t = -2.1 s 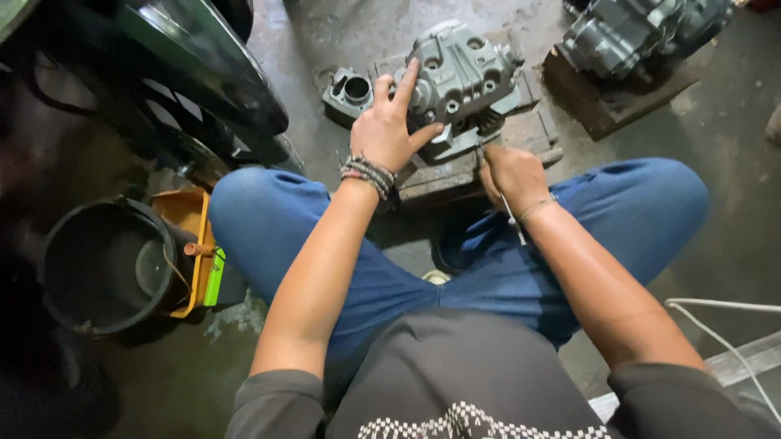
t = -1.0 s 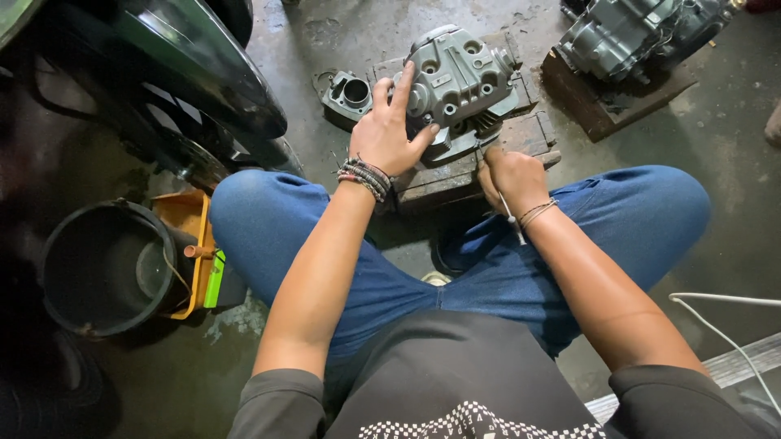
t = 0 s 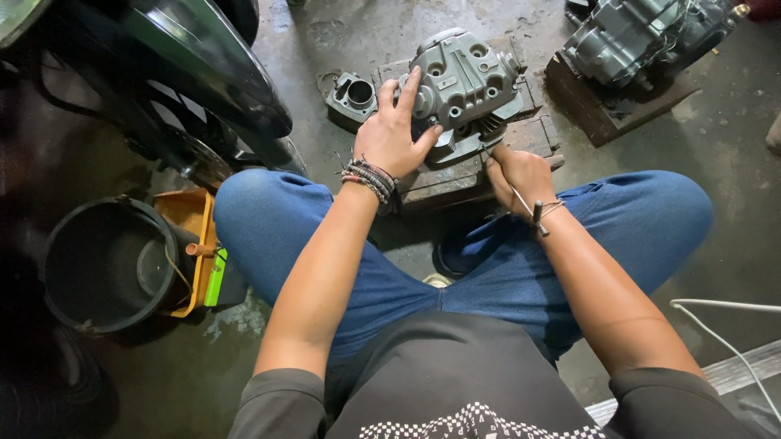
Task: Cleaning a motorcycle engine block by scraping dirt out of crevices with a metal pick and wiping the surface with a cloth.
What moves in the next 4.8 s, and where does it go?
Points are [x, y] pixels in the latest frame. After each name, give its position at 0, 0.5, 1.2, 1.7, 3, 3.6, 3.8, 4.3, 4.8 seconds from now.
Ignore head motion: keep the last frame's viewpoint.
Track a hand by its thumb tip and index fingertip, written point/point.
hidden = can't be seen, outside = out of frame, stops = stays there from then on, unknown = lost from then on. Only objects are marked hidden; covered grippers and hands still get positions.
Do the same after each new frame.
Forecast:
T-handle metal pick: [516, 194] [527, 184] [594, 148] [566, 149] [568, 149] [540, 156] [533, 146] [524, 145] [495, 143]
left hand: [434, 131]/[416, 67] [434, 130]/[414, 67] [433, 131]/[413, 68] [433, 130]/[414, 68] [440, 147]/[463, 91] [464, 169]/[491, 127] [455, 165]/[479, 117] [439, 158]/[464, 128] [445, 149]/[441, 154]
right hand: [494, 162]/[499, 166] [497, 156]/[495, 160] [550, 134]/[539, 126] [524, 142]/[514, 140] [526, 138]/[519, 136] [497, 152]/[492, 146] [557, 121]/[530, 125] [528, 119]/[512, 134] [472, 178]/[474, 167]

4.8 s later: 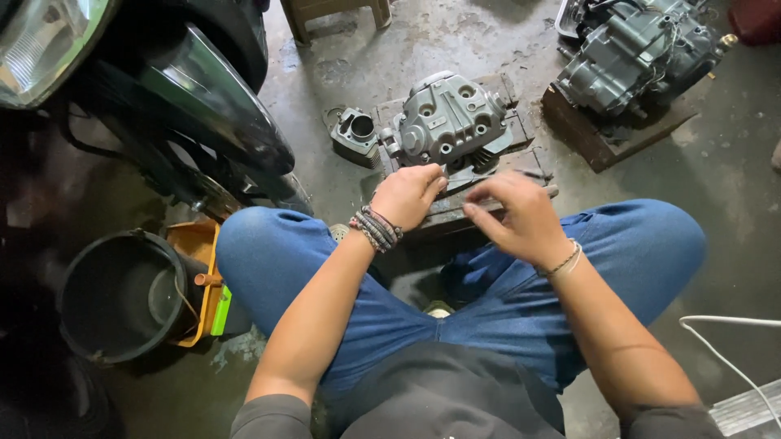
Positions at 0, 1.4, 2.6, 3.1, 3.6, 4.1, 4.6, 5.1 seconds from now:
T-handle metal pick: [491, 176] [485, 104] [530, 179] [528, 178] [526, 186] [545, 165] [520, 189] [515, 188]
left hand: [442, 182]/[438, 186] [430, 166]/[404, 148] [442, 175]/[398, 102] stops
right hand: [467, 211]/[469, 200] [490, 119]/[486, 127] [531, 181]/[501, 162] [530, 185]/[501, 168] [521, 189]/[493, 168] [545, 175]/[523, 149] [515, 191]/[499, 155] [510, 188]/[492, 154]

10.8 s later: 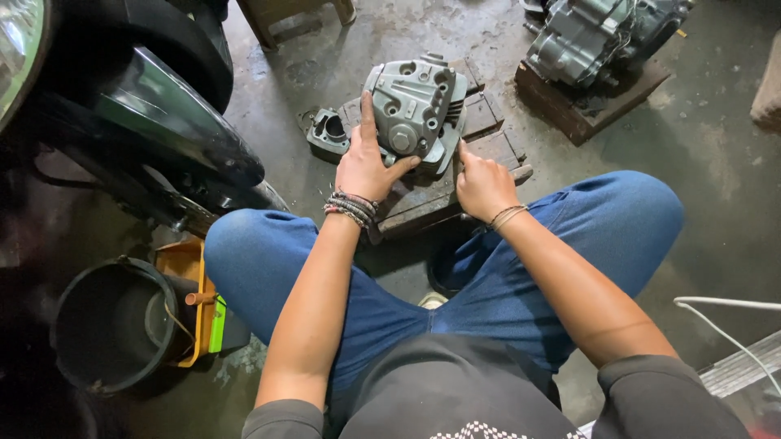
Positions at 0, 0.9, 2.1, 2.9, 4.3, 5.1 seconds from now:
T-handle metal pick: [475, 180] [476, 178] [476, 183] [480, 181] [480, 177] [502, 171]
right hand: [466, 174]/[461, 144] [468, 165]/[461, 138] [469, 172]/[460, 146] [472, 173]/[461, 146] [473, 171]/[464, 138] [493, 160]/[481, 123]

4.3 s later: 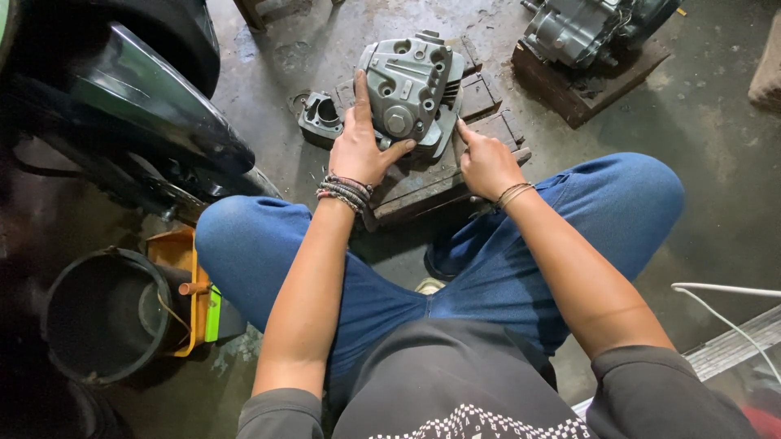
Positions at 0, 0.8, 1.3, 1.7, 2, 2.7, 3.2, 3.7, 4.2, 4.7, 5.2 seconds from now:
T-handle metal pick: [477, 162] [499, 155] [513, 158] [521, 141] [528, 115] stops
left hand: [407, 147]/[355, 74] [402, 150]/[357, 71] [388, 151]/[359, 67] [421, 150]/[353, 73] [419, 150]/[352, 72] [418, 150]/[354, 72] [414, 151]/[354, 71] [410, 154]/[356, 71] stops
right hand: [470, 156]/[461, 122] [490, 144]/[478, 105] [501, 151]/[483, 114] [503, 144]/[484, 127] [488, 131]/[487, 132] [470, 112]/[499, 122] [470, 111]/[501, 125] [466, 113]/[498, 124] [471, 107]/[496, 122] [469, 110]/[497, 121] [467, 115]/[497, 124]

